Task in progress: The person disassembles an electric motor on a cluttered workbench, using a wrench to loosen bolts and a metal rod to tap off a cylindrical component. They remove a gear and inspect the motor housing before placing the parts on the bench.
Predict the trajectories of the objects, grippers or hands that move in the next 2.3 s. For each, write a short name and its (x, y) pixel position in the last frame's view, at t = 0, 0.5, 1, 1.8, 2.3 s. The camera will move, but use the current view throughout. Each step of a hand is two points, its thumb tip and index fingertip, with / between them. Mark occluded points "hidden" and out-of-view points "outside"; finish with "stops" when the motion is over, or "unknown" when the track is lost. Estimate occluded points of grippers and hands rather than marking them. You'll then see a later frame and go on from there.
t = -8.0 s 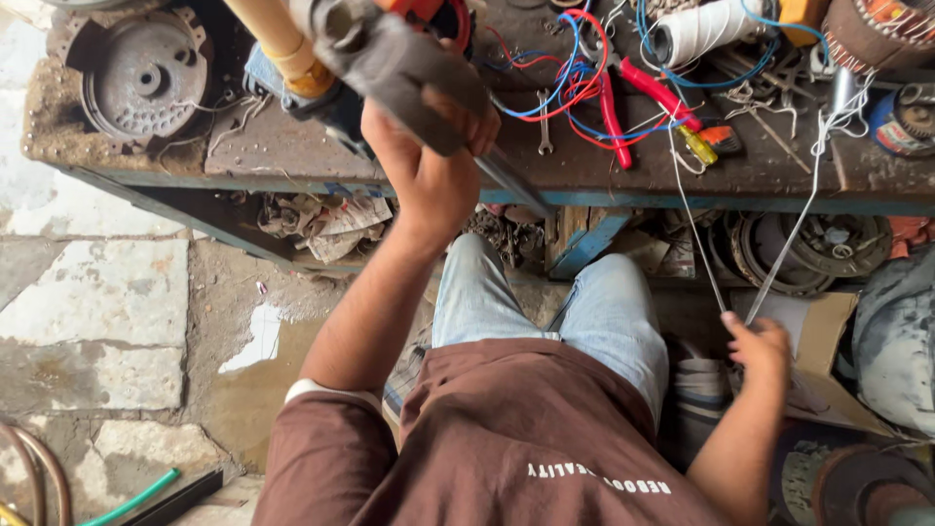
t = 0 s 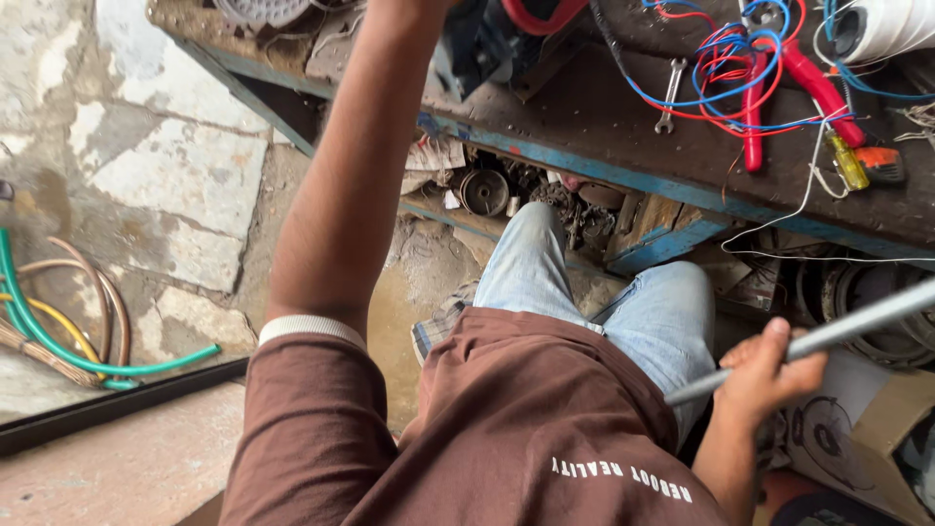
claw hammer with metal handle: (862, 321) (881, 374) (833, 324) (830, 357) outside
electric motor with orange box: hidden hidden (552, 10) outside outside
cream pipe with blue pump housing: hidden hidden (510, 41) outside outside
right hand: (781, 321)/(785, 335) (818, 363)/(806, 375) (746, 348)/(747, 357) (764, 368)/(756, 378) outside/(899, 366)

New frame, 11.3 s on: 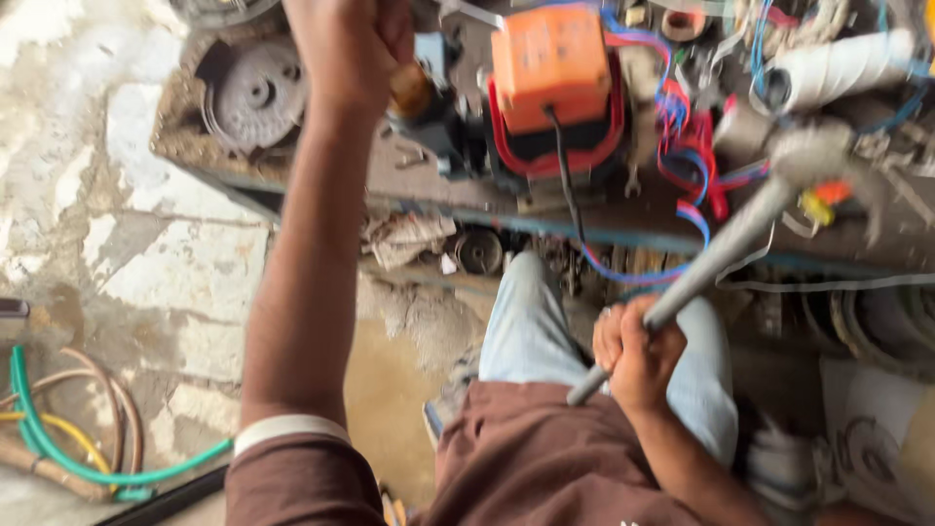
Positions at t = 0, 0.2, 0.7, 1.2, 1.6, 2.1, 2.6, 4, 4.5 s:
claw hammer with metal handle: (716, 259) (683, 245) (777, 156) outside (919, 15) outside outside outside outside
electric motor with orange box: (555, 95) (560, 88) (591, 58) (594, 77) (604, 66) (568, 7) (552, 18) (574, 42) (567, 43)
cream pipe with blue pump housing: (394, 73) (403, 27) outside outside outside outside outside outside outside
right hand: (627, 309)/(625, 322) (617, 304)/(615, 317) (735, 230)/(699, 250) outside (923, 98)/(904, 137) outside outside/(588, 16) outside outside

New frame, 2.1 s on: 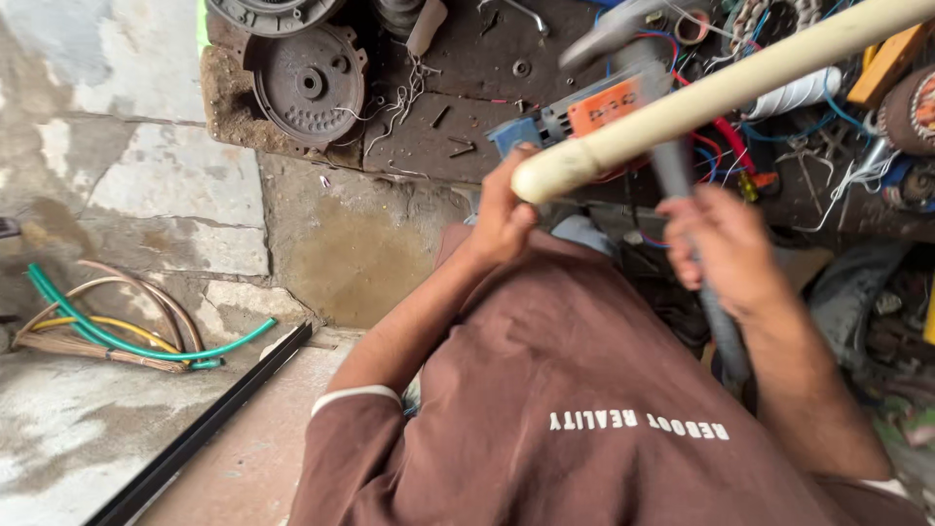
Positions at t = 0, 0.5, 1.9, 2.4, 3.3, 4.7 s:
claw hammer with metal handle: (676, 183) (653, 224) (637, 232) (667, 231) (632, 230) (730, 36)
electric motor with orange box: (602, 110) (603, 147) (612, 149) (607, 148) (584, 147) (610, 153)
cream pipe with blue pump housing: (538, 178) (546, 206) (568, 240) (574, 232) (518, 174) (391, 82)
left hand: (545, 206)/(551, 176) (574, 249)/(552, 182) (600, 252)/(582, 216) (600, 254)/(585, 217) (544, 184)/(532, 166) (357, 29)/(371, 49)
right hand: (682, 211)/(668, 221) (661, 235)/(652, 240) (648, 254)/(645, 209) (674, 239)/(656, 208) (631, 240)/(630, 195) (747, 62)/(753, 30)

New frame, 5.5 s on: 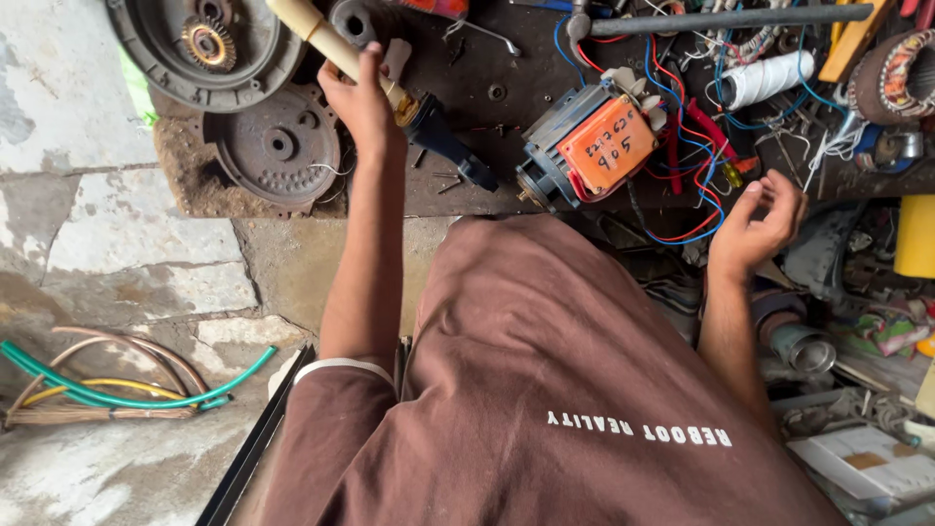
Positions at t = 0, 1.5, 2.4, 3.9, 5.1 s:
cream pipe with blue pump housing: (365, 76) (413, 63) stops
left hand: (374, 38)/(348, 43) (495, 203)/(498, 201) (523, 188)/(532, 204) (567, 216)/(538, 174) (382, 152)/(356, 152)
right hand: (753, 183)/(765, 171) (685, 305)/(680, 307) (643, 309)/(638, 313) (574, 172)/(628, 103) (711, 277)/(713, 262)

